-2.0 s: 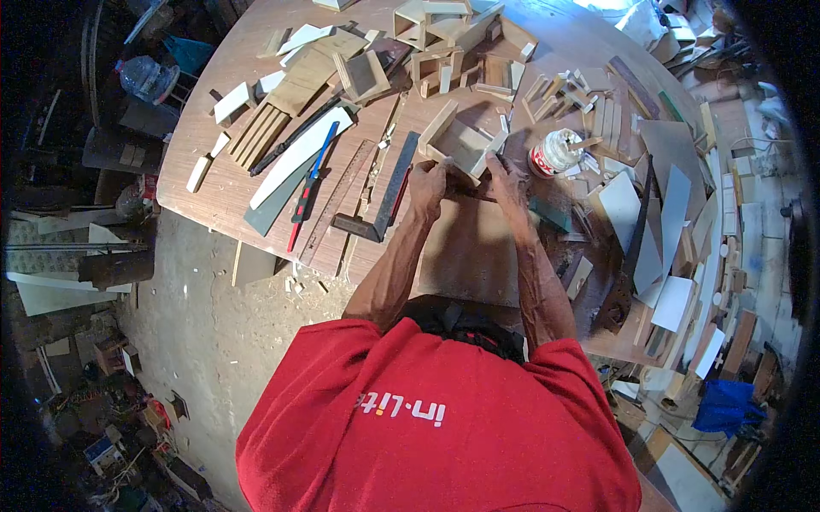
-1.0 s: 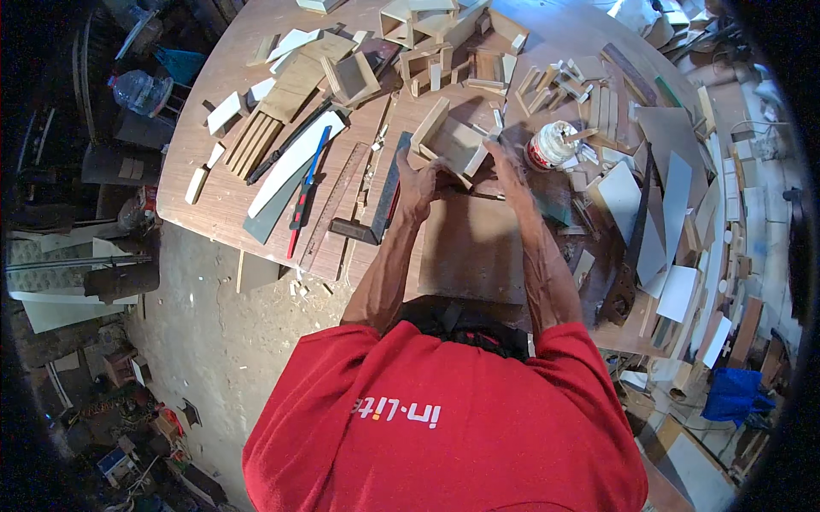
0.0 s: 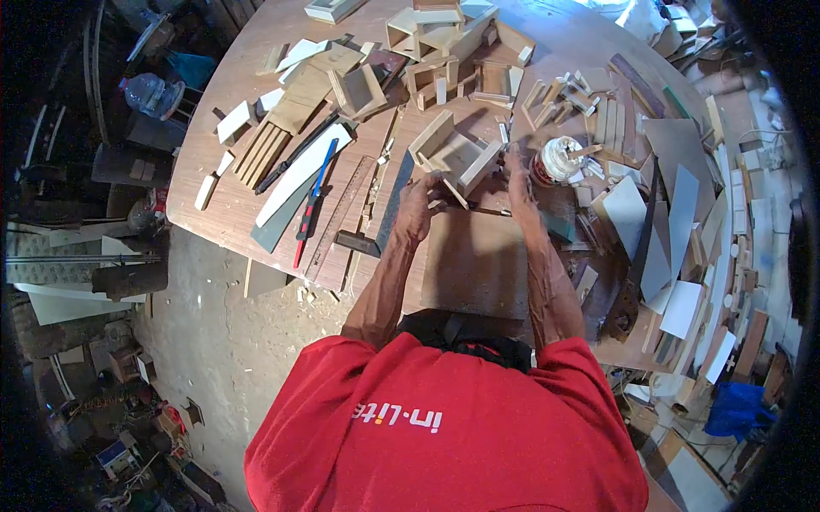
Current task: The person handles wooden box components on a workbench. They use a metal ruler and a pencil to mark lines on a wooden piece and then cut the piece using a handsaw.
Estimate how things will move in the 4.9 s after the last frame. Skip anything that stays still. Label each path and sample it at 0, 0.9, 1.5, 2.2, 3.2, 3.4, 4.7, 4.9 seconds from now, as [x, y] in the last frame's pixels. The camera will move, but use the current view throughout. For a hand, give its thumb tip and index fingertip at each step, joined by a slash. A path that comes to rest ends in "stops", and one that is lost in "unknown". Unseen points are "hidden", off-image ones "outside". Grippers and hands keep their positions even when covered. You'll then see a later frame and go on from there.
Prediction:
U-shaped wooden box frame: [456, 155] [473, 203] [493, 249] [498, 254] stops
thin rectangular plywood panel: [455, 192] [453, 248] [467, 294] [448, 283] [453, 263] [453, 263] [460, 260] [449, 263]
green rectangular block: [556, 225] [556, 225] [556, 225] [554, 216] [634, 124] stops
left hand: [434, 175]/[445, 178] [448, 224]/[453, 218] [464, 276]/[468, 265] [441, 277]/[449, 266] [448, 257]/[451, 246] [448, 260]/[452, 250] [457, 254]/[458, 248] [448, 260]/[452, 254]
right hand: [518, 151]/[511, 153] [521, 222]/[511, 212] [543, 278]/[535, 269] [564, 233]/[569, 224] [595, 277]/[597, 273] [571, 282]/[578, 275] [549, 255]/[544, 249] [510, 219]/[509, 213]

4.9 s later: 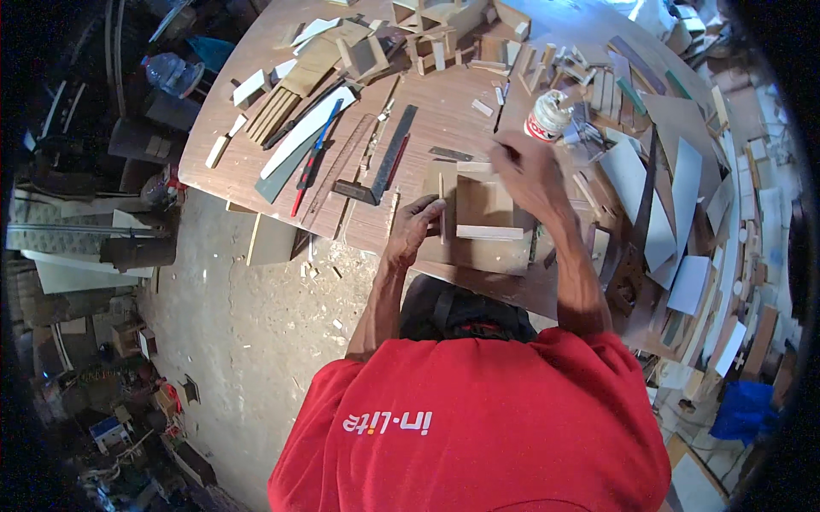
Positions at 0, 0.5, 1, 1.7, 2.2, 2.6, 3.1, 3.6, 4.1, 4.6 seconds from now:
thin rectangular plywood panel: [442, 207] [375, 210] [357, 198] [364, 200] [431, 209] [453, 208] stops
red pencil: [397, 161] [397, 161] [397, 161] [402, 139] [532, 188] [542, 208] [527, 215] [519, 211] stops
left hand: [440, 202]/[446, 201] [364, 206]/[375, 201] [351, 195]/[364, 194] [355, 195]/[370, 194] [426, 201]/[433, 195] [449, 197]/[456, 197] [451, 198]/[457, 197] stops
right hand: [497, 149]/[497, 149] [391, 173]/[396, 175] [406, 163]/[414, 161] [408, 156]/[420, 152] [539, 192]/[536, 188] [545, 225]/[541, 219] [533, 230]/[532, 221] [527, 227]/[524, 219] stops

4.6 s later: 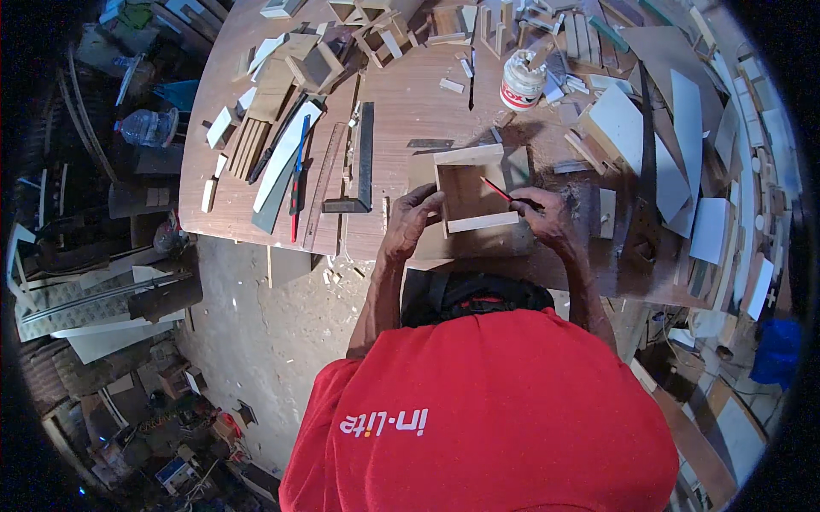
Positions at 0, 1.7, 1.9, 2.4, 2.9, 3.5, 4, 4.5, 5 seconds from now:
thin rectangular plywood panel: [441, 201] [448, 200] [450, 201] [455, 205] [462, 203] [450, 183] [520, 172] [531, 185] [531, 167]
red pencil: [502, 192] [528, 156] [511, 149] [498, 154] [497, 150] [521, 145] [591, 192] [579, 215] [562, 216]
left hand: [441, 197]/[446, 189] [445, 196]/[445, 186] [448, 196]/[447, 188] [456, 199]/[443, 185] [461, 203]/[442, 186] [451, 214]/[414, 168] [475, 192]/[450, 152] [519, 190]/[513, 153] [546, 189]/[503, 134]
right hand: [518, 205]/[515, 196] [523, 174]/[523, 171] [511, 158]/[513, 150] [496, 162]/[494, 145] [496, 159]/[491, 144] [508, 159]/[510, 165] [558, 196]/[555, 194] [549, 220]/[552, 206] [545, 223]/[543, 211]

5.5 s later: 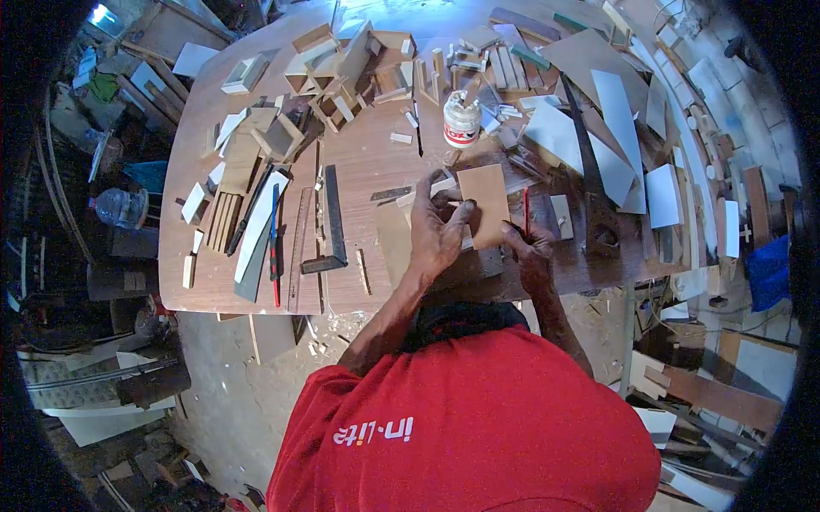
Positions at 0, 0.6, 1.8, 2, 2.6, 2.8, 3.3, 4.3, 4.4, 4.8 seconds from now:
U-shaped wooden box frame: [429, 205] [429, 205] [429, 205] [442, 217] stops
thin rectangular plywood panel: [484, 205] [485, 210] [479, 219] stops
red pencil: [527, 212] [512, 208] [507, 216] [507, 216] [506, 217] [508, 219] [509, 224] stops
left hand: [470, 205]/[447, 173] [415, 198]/[401, 175] [407, 223]/[400, 218] [415, 232]/[411, 231] [420, 240]/[423, 232] [428, 242]/[432, 234] [435, 250]/[440, 238] [441, 244]/[441, 235] [439, 243]/[438, 240] [444, 243]/[445, 240]

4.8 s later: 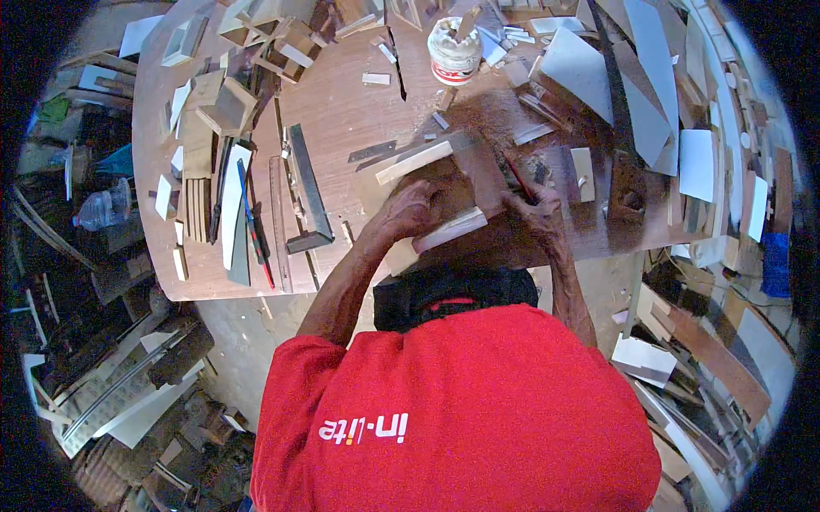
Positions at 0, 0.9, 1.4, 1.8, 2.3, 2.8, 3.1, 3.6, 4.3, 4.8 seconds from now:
U-shaped wooden box frame: [434, 193] [435, 194] [437, 194] [436, 196] [437, 196] [438, 196] [438, 196] [433, 194] [438, 199] [434, 235]
thin rectangular plywood panel: [480, 178] [482, 178] [482, 178] [482, 178] [482, 178] [482, 178] [482, 178] [479, 177] [525, 155] [421, 178]
red pencil: [519, 178] [531, 175] [515, 185] [514, 185] [516, 185] [516, 188] [520, 187] [521, 183] [579, 175] [546, 168]
left hand: [441, 206]/[442, 199] [439, 207]/[435, 206] [442, 203]/[438, 203] [439, 205]/[444, 199] [440, 207]/[443, 202] [439, 206]/[441, 201] [440, 204]/[442, 201] [440, 203]/[441, 197] [445, 199]/[463, 167] [405, 196]/[408, 171]
right hand: [507, 195]/[511, 186] [539, 186]/[534, 175] [519, 177]/[514, 184] [517, 180]/[513, 184] [518, 181]/[515, 188] [519, 181]/[516, 187] [520, 180]/[518, 190] [516, 189]/[519, 179] [551, 178]/[553, 175] [549, 132]/[531, 127]

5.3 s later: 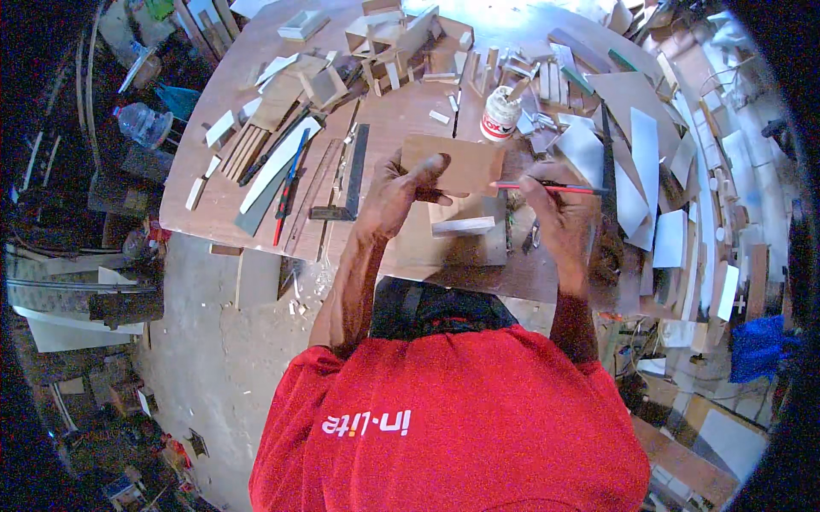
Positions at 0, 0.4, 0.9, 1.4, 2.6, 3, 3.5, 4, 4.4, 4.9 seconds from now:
U-shaped wooden box frame: [461, 211] [461, 211] [461, 211] [461, 211] [461, 211] [461, 211] [447, 190] [418, 156] [410, 137] [410, 137]
thin rectangular plywood panel: [452, 165] [446, 169] [438, 171] [441, 170] [526, 195] [526, 192] [489, 162] [447, 129] [442, 111] [454, 164]
red pencil: [546, 187] [535, 196] [522, 198] [522, 196] [566, 236] [548, 217] [525, 194] [492, 154] [498, 170] [505, 188]
left hand: [445, 157]/[444, 155] [436, 163]/[434, 159] [427, 168]/[424, 160] [431, 166]/[428, 160] [392, 199]/[390, 191] [418, 202]/[412, 193] [418, 198]/[406, 191] [382, 171]/[379, 162] [375, 151]/[369, 142] [357, 194]/[343, 183]
right hand: [537, 175]/[530, 174] [508, 193]/[502, 185] [493, 199]/[491, 191] [490, 198]/[489, 191] [545, 217]/[543, 215] [540, 216]/[532, 210] [507, 178]/[499, 173] [468, 140]/[464, 137] [461, 124]/[455, 121] [483, 175]/[474, 171]

